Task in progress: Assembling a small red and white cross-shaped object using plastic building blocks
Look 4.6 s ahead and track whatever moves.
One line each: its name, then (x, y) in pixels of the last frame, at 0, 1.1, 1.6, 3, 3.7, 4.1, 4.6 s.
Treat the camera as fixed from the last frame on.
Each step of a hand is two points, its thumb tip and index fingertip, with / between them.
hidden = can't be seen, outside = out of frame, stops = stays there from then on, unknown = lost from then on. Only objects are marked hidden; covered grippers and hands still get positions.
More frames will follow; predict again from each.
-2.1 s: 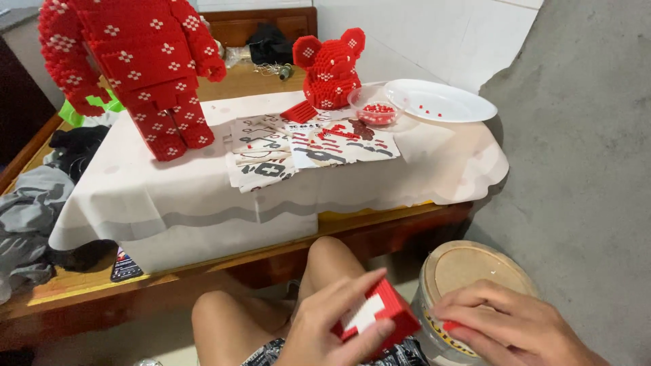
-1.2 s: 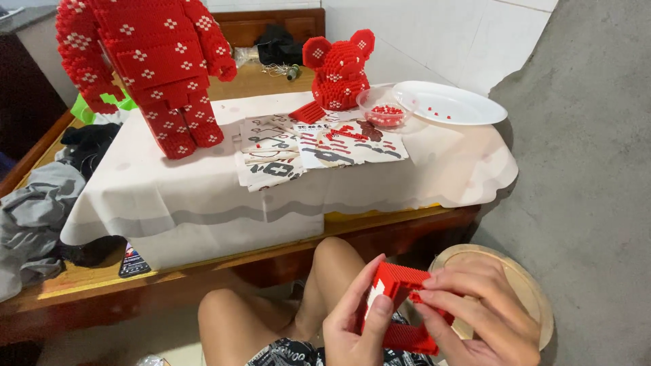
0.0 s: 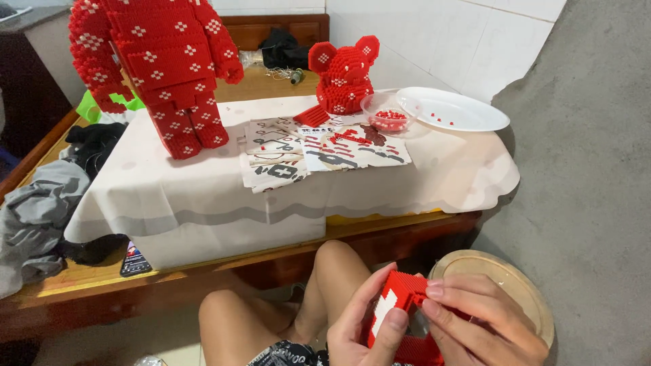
red block frame with white cross: (403, 318) (404, 316) (405, 315) (450, 337) (448, 345) (455, 365) (439, 313)
left hand: (403, 310)/(393, 266) (411, 309)/(395, 266) (409, 307)/(392, 266) (427, 342)/(421, 298) (410, 357)/(421, 304) (408, 363)/(435, 344) (436, 339)/(430, 286)
right hand: (424, 303)/(425, 300) (438, 296)/(419, 298) (424, 296)/(417, 295) (445, 345)/(429, 304) (447, 363)/(423, 310) outside/(432, 343) (481, 322)/(450, 278)

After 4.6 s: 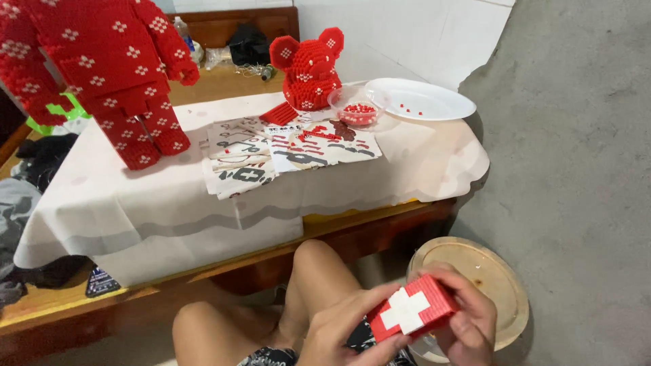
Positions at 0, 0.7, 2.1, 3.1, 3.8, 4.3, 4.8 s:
red block frame with white cross: (412, 310) (386, 295) (355, 200) (397, 204) (376, 324) (371, 364) (381, 359)
small red block cluster: hidden hidden hidden (316, 130) (344, 268) (364, 305) (387, 329)
left hand: (408, 339)/(400, 285) (373, 314)/(383, 268) (246, 176)/(257, 180) (317, 137)/(314, 128) (348, 275)/(345, 256) (362, 315)/(369, 292) (385, 331)/(381, 312)
right hand: (454, 315)/(423, 272) (400, 315)/(390, 269) (374, 185)/(360, 194) (424, 184)/(398, 203) (386, 290)/(374, 301) (373, 355)/(372, 352) (394, 336)/(392, 323)

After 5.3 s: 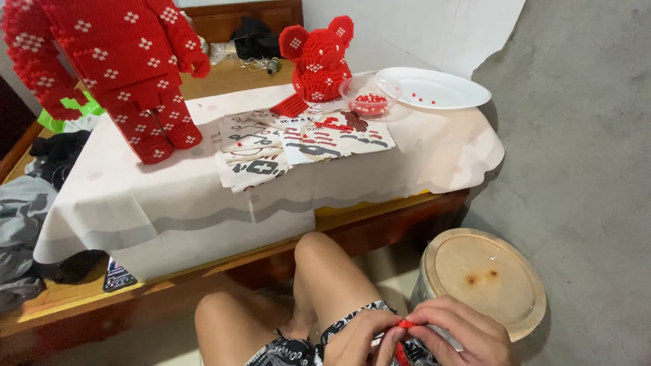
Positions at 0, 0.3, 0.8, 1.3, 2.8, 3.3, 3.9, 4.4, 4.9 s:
small red block cluster: (406, 324) (409, 324) (412, 324) (419, 330) (423, 344) (427, 345) (426, 349) (428, 352) (424, 359)
left hand: (397, 322)/(402, 323) (398, 319)/(405, 323) (408, 324)/(411, 320) (415, 335)/(414, 333) (409, 336)/(418, 341) (416, 336)/(421, 345) (413, 345)/(420, 344) (415, 349)/(416, 345) (414, 356)/(419, 358)
right hand: (413, 327)/(410, 320) (414, 329)/(412, 320) (417, 328)/(413, 322) (425, 338)/(423, 335) (424, 347)/(451, 353) (431, 353)/(431, 354) (435, 353)/(442, 362) (442, 356)/(431, 352) (445, 341)/(445, 350)

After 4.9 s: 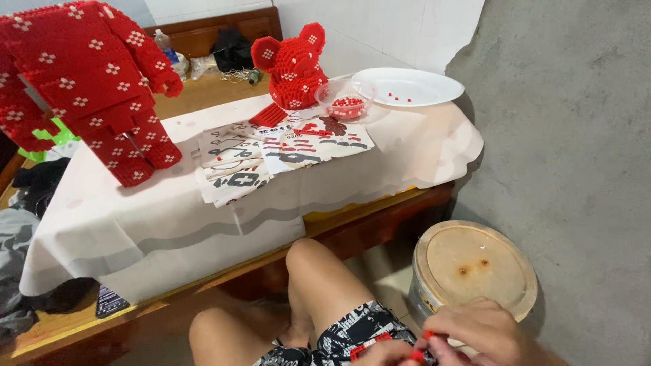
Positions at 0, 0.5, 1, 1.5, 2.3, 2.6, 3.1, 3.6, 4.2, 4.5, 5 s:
small red block cluster: (417, 354) (416, 326) (418, 312) (418, 313) (418, 317) (419, 317) (416, 312) (413, 312) (409, 317) (413, 320) (424, 333)
left hand: (410, 352)/(416, 353) (405, 326)/(405, 324) (405, 316)/(413, 299) (404, 316)/(412, 300) (408, 319)/(416, 306) (408, 319)/(416, 305) (404, 314)/(414, 301) (400, 313)/(408, 302) (396, 316)/(408, 308) (405, 324)/(410, 309) (415, 344)/(418, 321)
right hand: (431, 334)/(432, 343) (429, 341)/(422, 328) (431, 323)/(416, 324) (430, 324)/(419, 324) (427, 330)/(411, 328) (426, 328)/(413, 327) (421, 320)/(421, 325) (419, 321)/(415, 321) (413, 328)/(408, 324) (419, 323)/(420, 328) (427, 336)/(431, 337)

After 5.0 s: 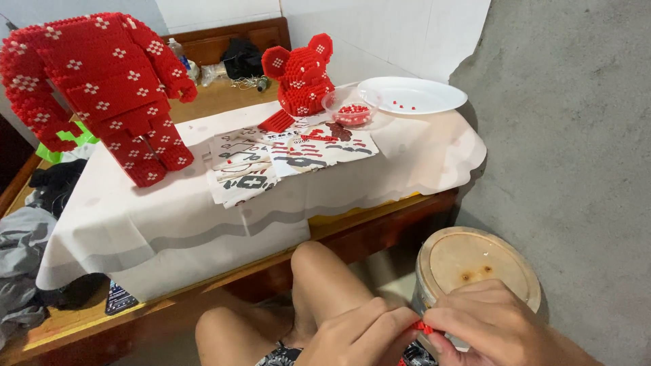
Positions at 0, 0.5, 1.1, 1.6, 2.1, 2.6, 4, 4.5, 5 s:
small red block cluster: (424, 326) (423, 332) (422, 334) (423, 337) (419, 329) (345, 321) (367, 334) (403, 343) (414, 349)
left hand: (416, 335)/(419, 315) (414, 343)/(418, 325) (411, 345)/(415, 332) (411, 353)/(422, 336) (412, 340)/(412, 327) (354, 319)/(352, 323) (375, 335)/(376, 335) (401, 352)/(398, 328) (400, 359)/(405, 335)
right hand: (427, 329)/(431, 331) (426, 330)/(436, 335) (425, 331)/(436, 338) (426, 334)/(436, 342) (423, 328)/(432, 335) (387, 300)/(386, 308) (378, 363)/(372, 356) (413, 355)/(409, 331) (420, 353)/(416, 338)

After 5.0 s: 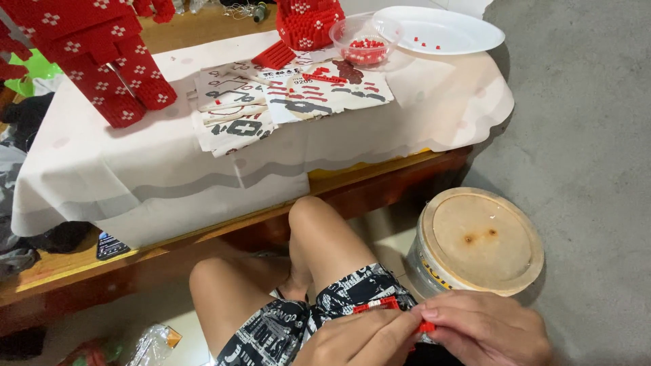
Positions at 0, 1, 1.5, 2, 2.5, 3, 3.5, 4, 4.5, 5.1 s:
small red block cluster: (425, 326) (436, 337) (440, 329) (439, 328) (436, 328) (440, 328) (433, 322) (430, 324) (436, 329) (341, 280)
left hand: (410, 338)/(417, 312) (425, 339)/(429, 317) (418, 339)/(438, 314) (421, 338)/(433, 311) (415, 330)/(430, 311) (411, 339)/(433, 310) (413, 331)/(426, 305) (410, 335)/(419, 308) (423, 334)/(427, 311) (334, 288)/(344, 269)
right hand: (430, 329)/(426, 312) (438, 342)/(436, 323) (437, 331)/(437, 314) (442, 323)/(440, 312) (435, 325)/(434, 312) (439, 327)/(438, 313) (434, 323)/(437, 312) (432, 329)/(432, 313) (438, 337)/(438, 317) (382, 310)/(374, 284)

